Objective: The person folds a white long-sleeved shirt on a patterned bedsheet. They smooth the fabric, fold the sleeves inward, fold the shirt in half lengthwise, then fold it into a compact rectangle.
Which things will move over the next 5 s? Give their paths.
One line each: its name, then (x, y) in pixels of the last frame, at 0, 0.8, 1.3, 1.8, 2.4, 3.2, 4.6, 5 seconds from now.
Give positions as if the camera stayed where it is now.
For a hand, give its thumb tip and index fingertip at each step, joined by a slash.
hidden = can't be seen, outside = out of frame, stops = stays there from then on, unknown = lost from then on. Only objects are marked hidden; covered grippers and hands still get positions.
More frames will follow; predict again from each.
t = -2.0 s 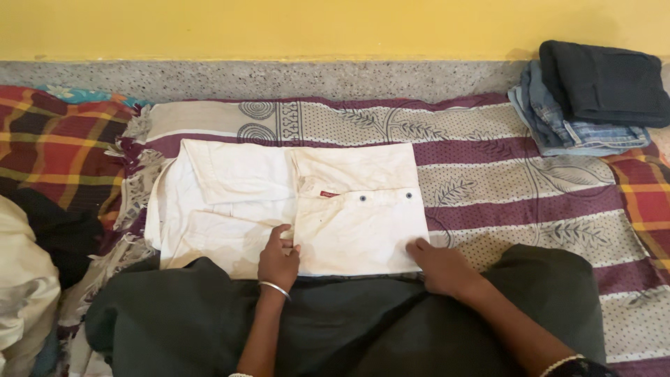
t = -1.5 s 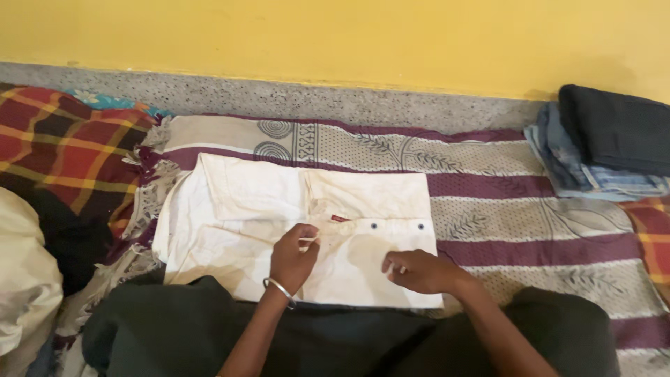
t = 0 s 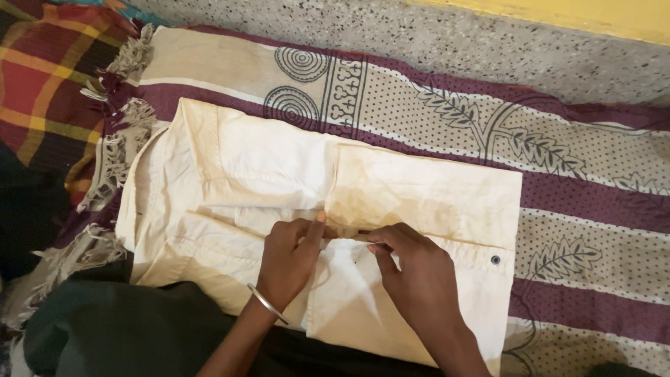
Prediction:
left hand: (323, 218)/(329, 234) (339, 238)/(321, 210) (355, 240)/(350, 199) (369, 249)/(367, 206) (351, 241)/(350, 201) (356, 247)/(341, 201) (474, 323)/(465, 272) (386, 290)/(373, 248)
right hand: (374, 249)/(374, 243) (389, 271)/(390, 257) (373, 244)/(380, 220) (442, 213)/(472, 182) (463, 219)/(487, 187) (360, 209)/(367, 168) (472, 252)/(480, 220) (471, 256)/(477, 223)

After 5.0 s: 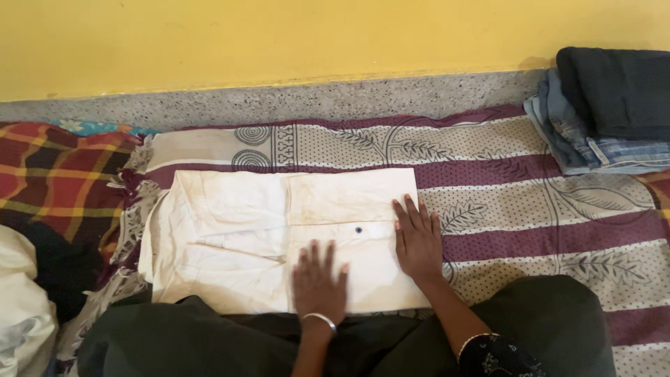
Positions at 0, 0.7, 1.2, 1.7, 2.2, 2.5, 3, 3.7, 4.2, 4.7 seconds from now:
left hand: (346, 267)/(330, 240) (401, 238)/(393, 215) (390, 246)/(378, 216) (348, 245)/(336, 217) (328, 239)/(307, 214) (328, 240)/(308, 213) (328, 241)/(308, 214) stops
right hand: (398, 225)/(396, 202) (403, 225)/(411, 199) (407, 223)/(412, 200) (407, 223)/(410, 200) (407, 223)/(410, 201) (402, 216)/(409, 196) (332, 233)/(327, 209) (311, 198)/(306, 171) (375, 196)/(376, 167) (381, 228)/(383, 201)

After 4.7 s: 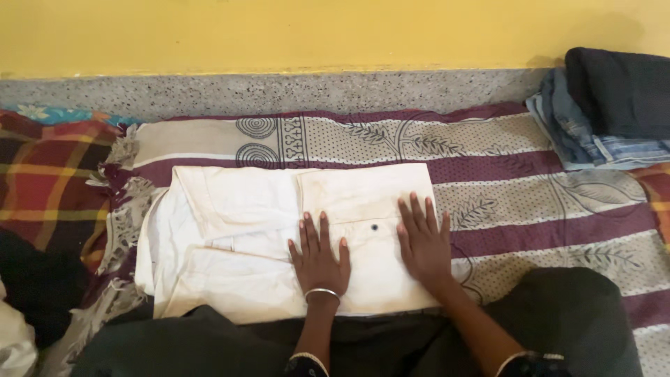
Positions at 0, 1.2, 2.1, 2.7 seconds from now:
left hand: (343, 242)/(321, 215) (320, 248)/(322, 232) (312, 247)/(330, 230) (344, 264)/(329, 238)
right hand: (401, 225)/(402, 197) (346, 327)/(334, 314) (327, 358)/(318, 328) (435, 226)/(438, 208)

